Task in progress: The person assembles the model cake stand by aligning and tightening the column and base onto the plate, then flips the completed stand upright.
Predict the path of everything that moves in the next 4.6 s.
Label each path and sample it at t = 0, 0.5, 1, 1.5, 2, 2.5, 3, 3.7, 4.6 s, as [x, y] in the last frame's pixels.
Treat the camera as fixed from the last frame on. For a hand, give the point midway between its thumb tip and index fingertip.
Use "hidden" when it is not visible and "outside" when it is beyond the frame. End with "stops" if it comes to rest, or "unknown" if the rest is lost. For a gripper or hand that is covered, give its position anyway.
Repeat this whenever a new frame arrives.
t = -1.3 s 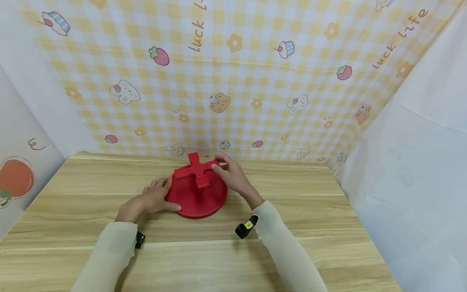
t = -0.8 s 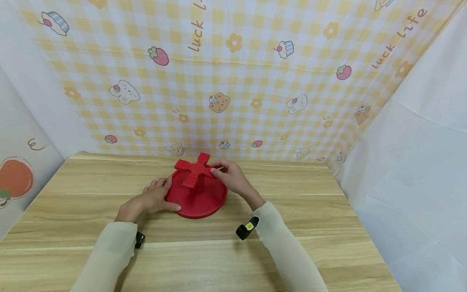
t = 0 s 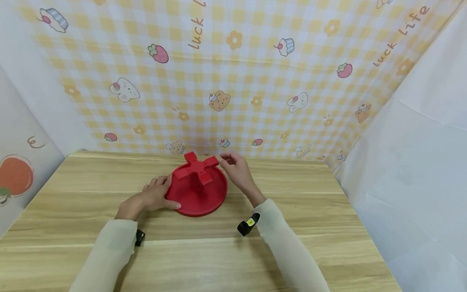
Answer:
right hand: [215, 159] [209, 161] [209, 167] [205, 174] [213, 161] [210, 166] [207, 171] [203, 175] [205, 170]

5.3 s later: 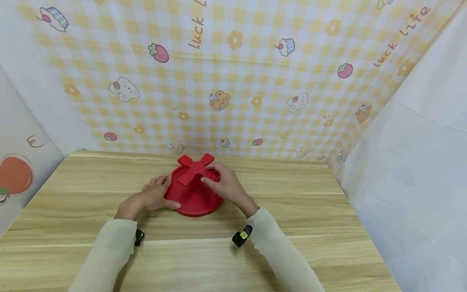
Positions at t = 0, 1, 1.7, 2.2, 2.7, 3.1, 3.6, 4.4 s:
red cross-shaped stand base: [196, 168] [197, 168] [197, 168] [197, 168] [197, 168] [197, 167] [198, 167] [202, 149]
red round cake plate: [196, 192] [196, 192] [196, 192] [196, 191] [196, 191] [196, 192] [197, 191] [202, 181]
left hand: [173, 191] [173, 191] [173, 190] [174, 190] [173, 191] [171, 191] [170, 191] [173, 178]
right hand: [200, 175] [206, 163] [201, 166] [200, 167] [200, 166] [215, 186] [213, 189] [223, 178]

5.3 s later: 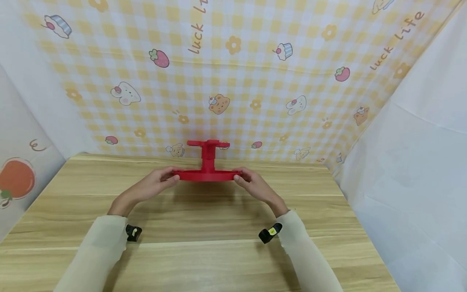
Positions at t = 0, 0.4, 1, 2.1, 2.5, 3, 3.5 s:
red round cake plate: [208, 175] [208, 172] [210, 169] [212, 167] stops
left hand: [177, 174] [177, 171] [179, 172] [181, 168] stops
right hand: [229, 176] [230, 175] [231, 173] [236, 168] [236, 164] [236, 160] [237, 158]

